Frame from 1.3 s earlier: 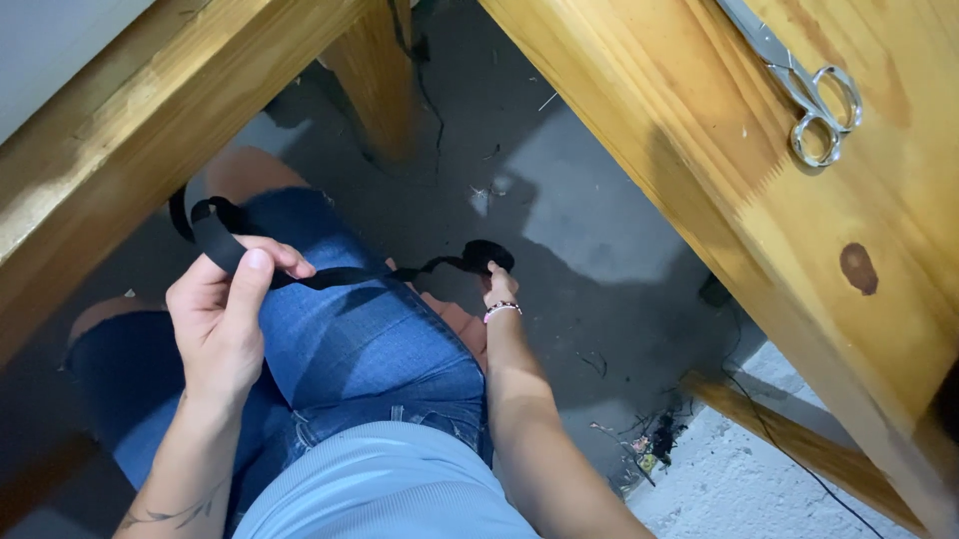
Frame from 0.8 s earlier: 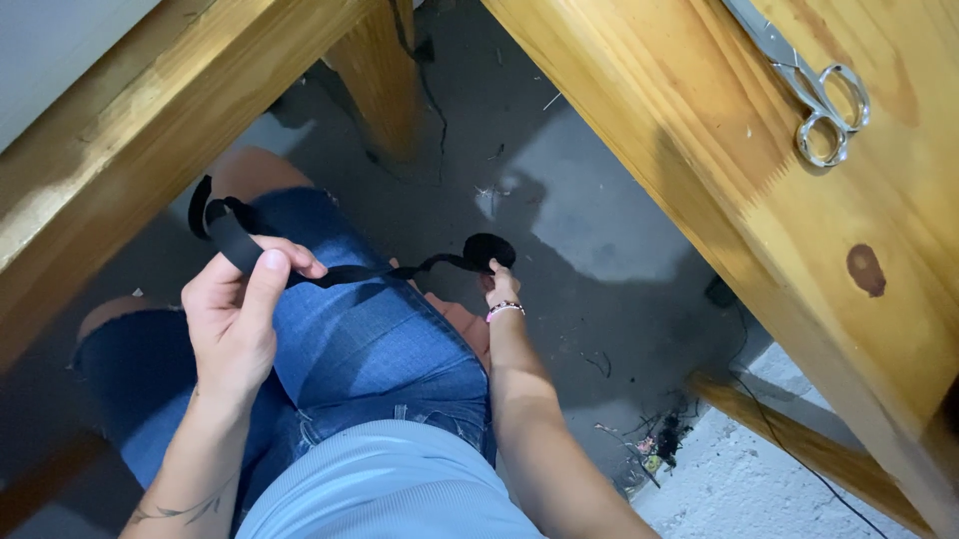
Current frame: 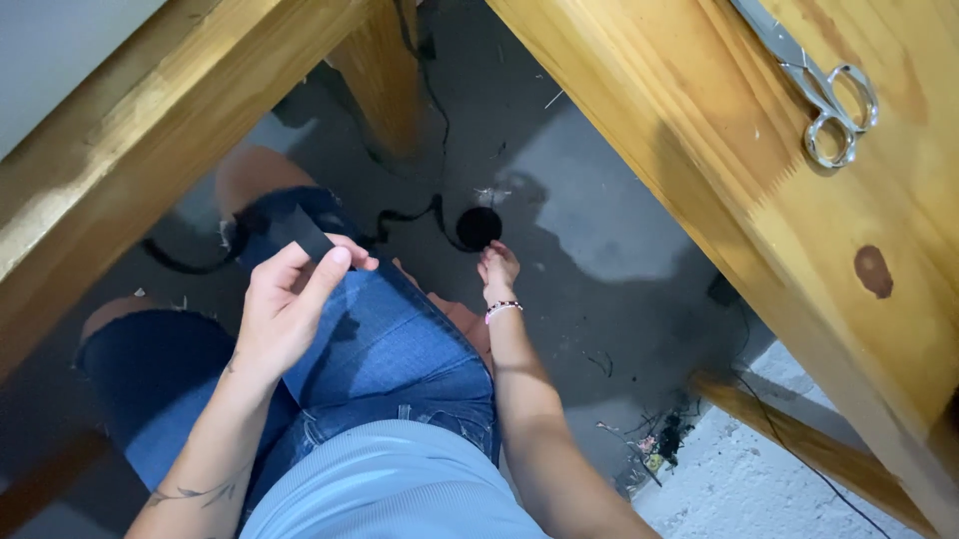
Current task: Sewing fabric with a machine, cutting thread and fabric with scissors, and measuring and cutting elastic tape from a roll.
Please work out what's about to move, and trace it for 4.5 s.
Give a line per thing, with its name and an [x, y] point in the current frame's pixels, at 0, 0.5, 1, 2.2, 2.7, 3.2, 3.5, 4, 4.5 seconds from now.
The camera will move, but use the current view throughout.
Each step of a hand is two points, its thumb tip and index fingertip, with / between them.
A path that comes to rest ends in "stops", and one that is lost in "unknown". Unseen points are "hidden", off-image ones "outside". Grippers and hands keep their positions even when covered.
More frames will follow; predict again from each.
strip of black elastic tape: [310, 240] [237, 291] [240, 416] [410, 256] [249, 378] [199, 352] [114, 366] [49, 361] outside
left hand: [344, 250]/[366, 252] [277, 299]/[305, 282] unknown
right hand: [486, 246]/[491, 241] [478, 218]/[471, 206] [441, 260]/[436, 229] [535, 196]/[532, 216] [462, 218]/[478, 184] [374, 208]/[367, 212] [235, 302]/[214, 250] [211, 233]/[196, 226] [1, 411]/outside

